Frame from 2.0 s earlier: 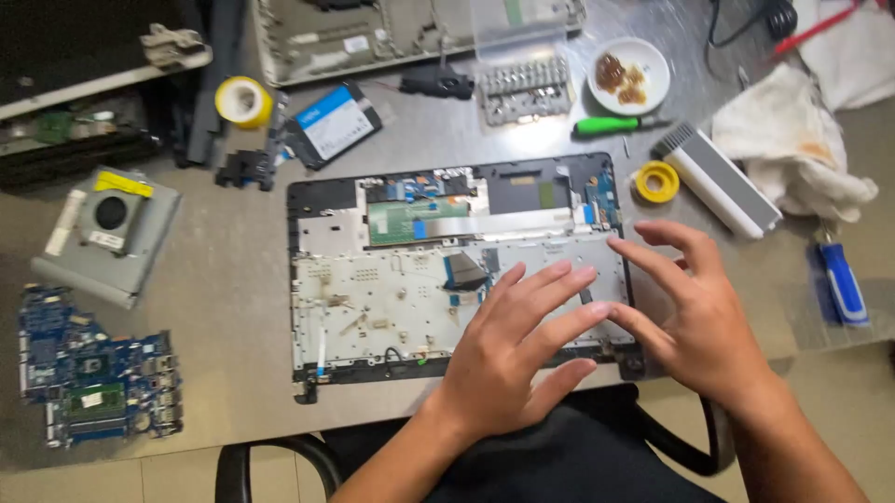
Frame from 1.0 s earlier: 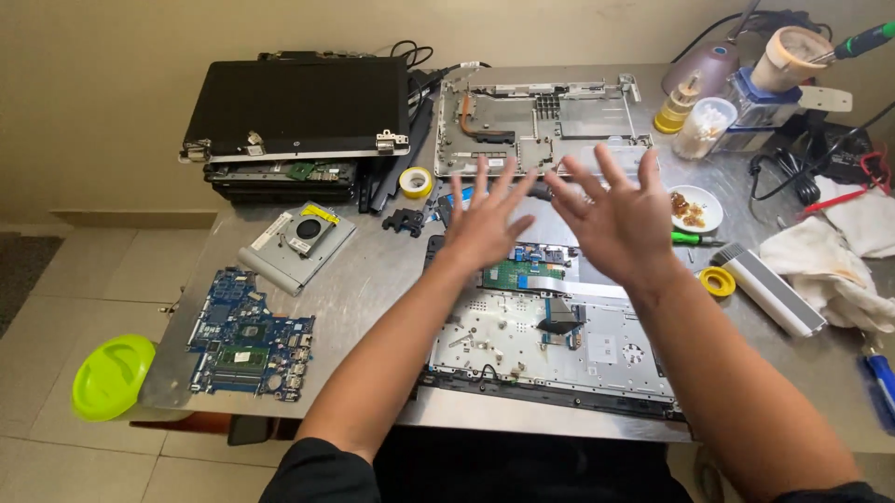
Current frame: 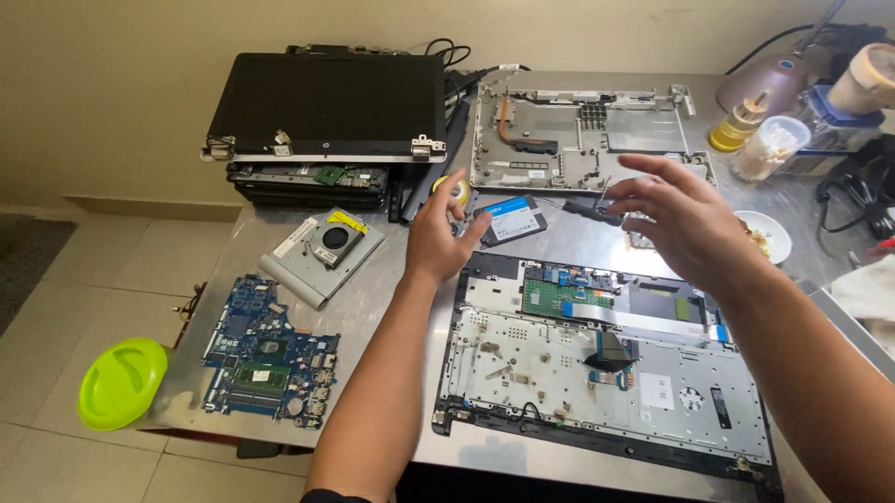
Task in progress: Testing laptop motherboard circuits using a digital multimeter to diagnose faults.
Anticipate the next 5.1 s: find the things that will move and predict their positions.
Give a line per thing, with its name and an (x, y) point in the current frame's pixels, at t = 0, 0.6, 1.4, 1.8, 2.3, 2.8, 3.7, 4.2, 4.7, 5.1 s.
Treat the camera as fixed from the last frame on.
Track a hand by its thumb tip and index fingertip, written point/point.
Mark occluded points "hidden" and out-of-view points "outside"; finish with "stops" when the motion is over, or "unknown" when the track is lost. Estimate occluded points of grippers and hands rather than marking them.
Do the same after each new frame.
blue laptop motherboard: (268, 356) (268, 356) (268, 356) (268, 356) (257, 355) (261, 345) (511, 333) (682, 324) (610, 296) (567, 316)
left hand: (485, 215)/(463, 172) (491, 217)/(472, 179) (464, 208)/(446, 203) (437, 231)/(429, 221) (426, 234)/(419, 220) (424, 236)/(419, 223) (467, 243)/(457, 241) (594, 314)/(604, 306) (575, 280)/(578, 280) (532, 277)/(540, 271)
right hand: (638, 184)/(619, 162) (579, 163)/(577, 142) (533, 212)/(525, 185) (296, 418)/(266, 333) (259, 475)/(234, 365) (267, 449)/(254, 364) unknown

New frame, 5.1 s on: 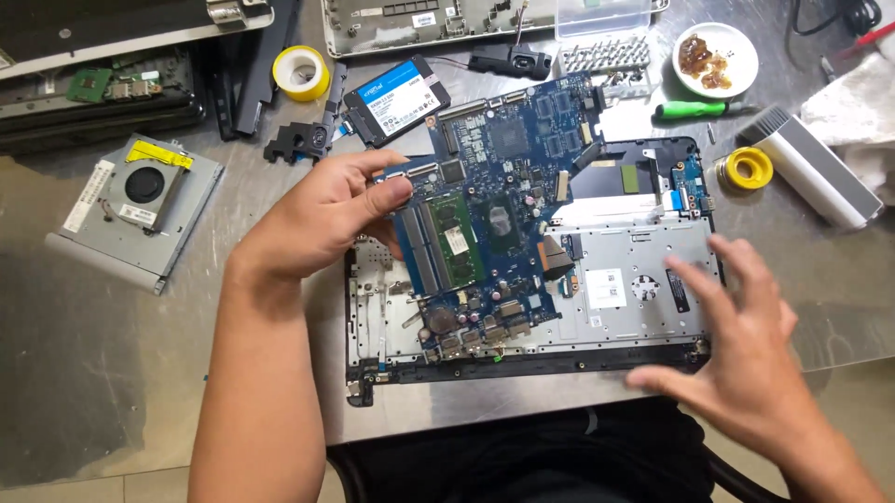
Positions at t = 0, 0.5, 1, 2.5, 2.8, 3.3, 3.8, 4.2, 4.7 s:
blue laptop motherboard: (492, 212) (476, 216) (482, 221) (471, 229) (470, 222) (483, 219) (580, 275) (575, 279) (573, 281)
left hand: (407, 188)/(427, 171) (405, 191)/(425, 179) (399, 212)/(416, 196) (398, 215)/(413, 207) (395, 210)/(411, 200) (396, 212)/(418, 196) (535, 256)/(539, 235) (546, 263)/(544, 245) (544, 272)/(541, 246)
right hand: (630, 380)/(666, 257) (631, 356)/(640, 271) (616, 282)/(641, 176) (466, 440)/(471, 426) (474, 438)/(481, 415) (557, 270)/(561, 243) (796, 226)/(800, 158) (696, 251)/(700, 193) (676, 240)/(680, 189)

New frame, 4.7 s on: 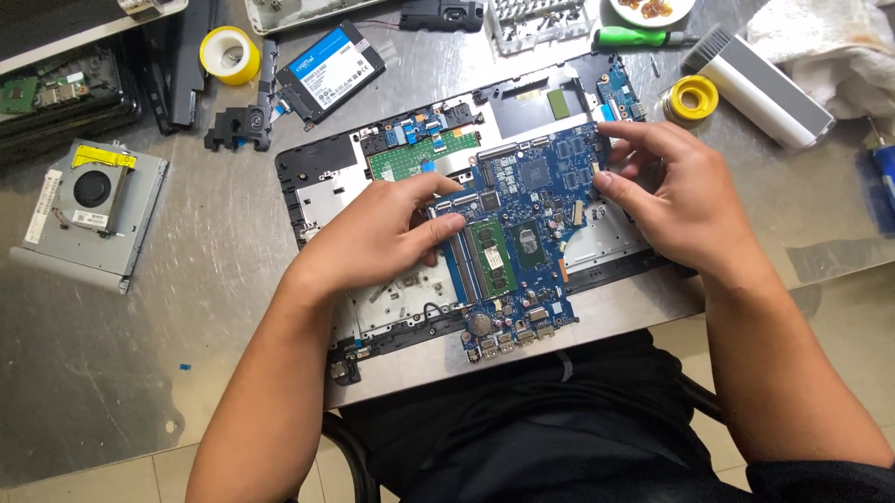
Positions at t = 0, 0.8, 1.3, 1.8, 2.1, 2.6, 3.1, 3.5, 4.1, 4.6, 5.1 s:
blue laptop motherboard: (523, 235) (535, 213) (527, 165) (535, 127) (473, 61) (469, 75) (467, 77) (472, 77) (511, 81) (432, 53) (350, 141)
left hand: (463, 225)/(465, 201) (398, 175)/(425, 118) (408, 188)/(383, 75) (380, 199)/(426, 120) (278, 111)/(386, 116) (311, 116)/(382, 129) (309, 115)/(375, 131) (309, 116)/(378, 128) (322, 124)/(375, 134) (254, 121)/(300, 109) (149, 171)/(190, 172)
right hand: (598, 179)/(598, 127) (661, 141)/(671, 77) (730, 99)/(734, 31) outside outside outside outside outside outside (562, 30)/outside (460, 122)/(459, 77)

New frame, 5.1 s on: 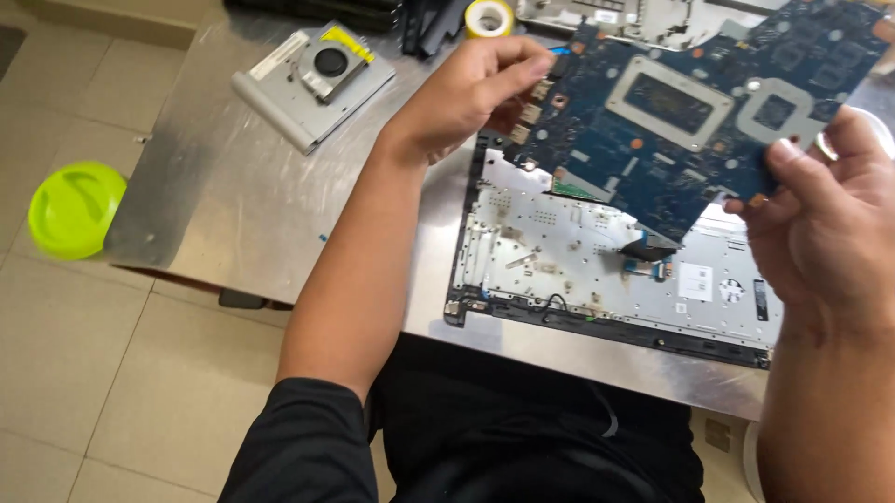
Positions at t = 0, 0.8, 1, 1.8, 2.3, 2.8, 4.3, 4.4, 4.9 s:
blue laptop motherboard: (692, 119) (686, 68) outside (651, 108) (654, 148) (805, 257) (740, 328) (718, 326) (856, 306)
black laptop palmrest chassis with metal plate: (622, 251) (622, 251) (622, 251) (622, 251) (622, 251) (622, 251) (622, 251) (622, 251) (652, 250)
left hand: (548, 64)/(553, 81) (556, 24)/(547, 4) outside/(523, 22) (550, 33)/(543, 50) (575, 58)/(551, 19) (698, 199)/(693, 154) (668, 384)/(624, 261) (658, 381)/(613, 264) (633, 338)/(637, 296)
right hand: (771, 149)/(789, 117) (873, 102)/(797, 81) (829, 103)/(814, 118) (750, 158)/(747, 174) (766, 156)/(747, 132) (887, 235)/(874, 219) (843, 308)/(818, 285) (829, 310)/(807, 288) outside

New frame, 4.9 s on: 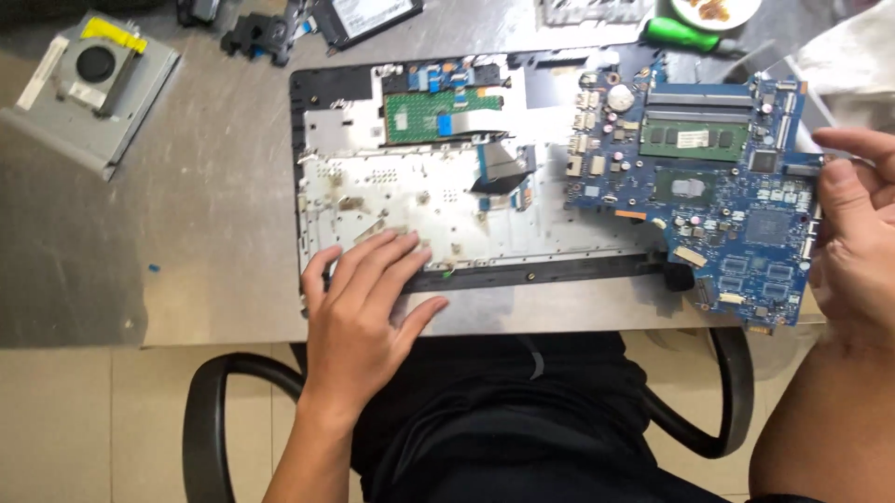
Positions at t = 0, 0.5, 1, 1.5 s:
blue laptop motherboard: (699, 184) (691, 187) (665, 162) (543, 191)
black laptop palmrest chassis with metal plate: (492, 179) (494, 171) (494, 171) (366, 217)
left hand: (444, 294)/(427, 248) (412, 271)/(370, 208) (215, 192)/(224, 161) outside
right hand: (827, 158)/(827, 134) (806, 149)/(804, 133) (781, 139)/(780, 131) (645, 153)/(643, 144)

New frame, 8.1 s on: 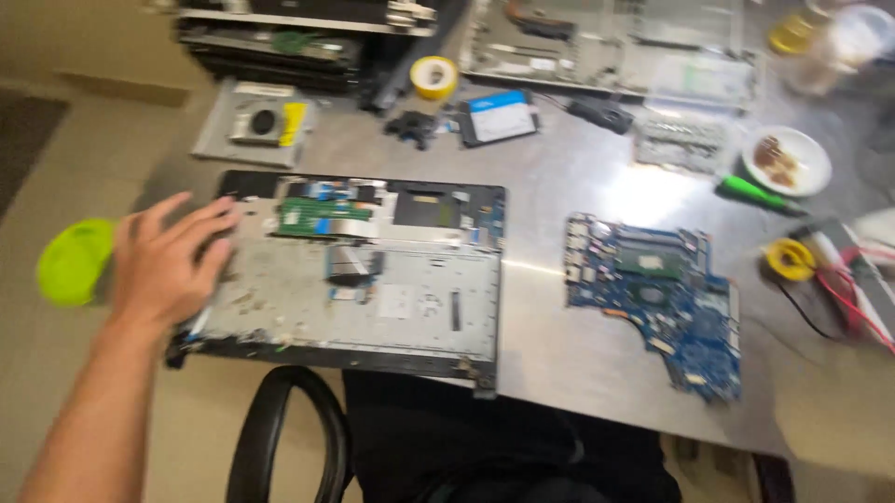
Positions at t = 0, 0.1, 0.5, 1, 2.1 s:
black laptop palmrest chassis with metal plate: (350, 277) (344, 274) (426, 278) stops
black digital multimeter: hidden outside (849, 348) (794, 370) (806, 373)
left hand: (228, 244)/(237, 216) (221, 242)/(229, 214) (309, 257)/(294, 207) (604, 346)/(655, 246) (633, 350)/(667, 267)

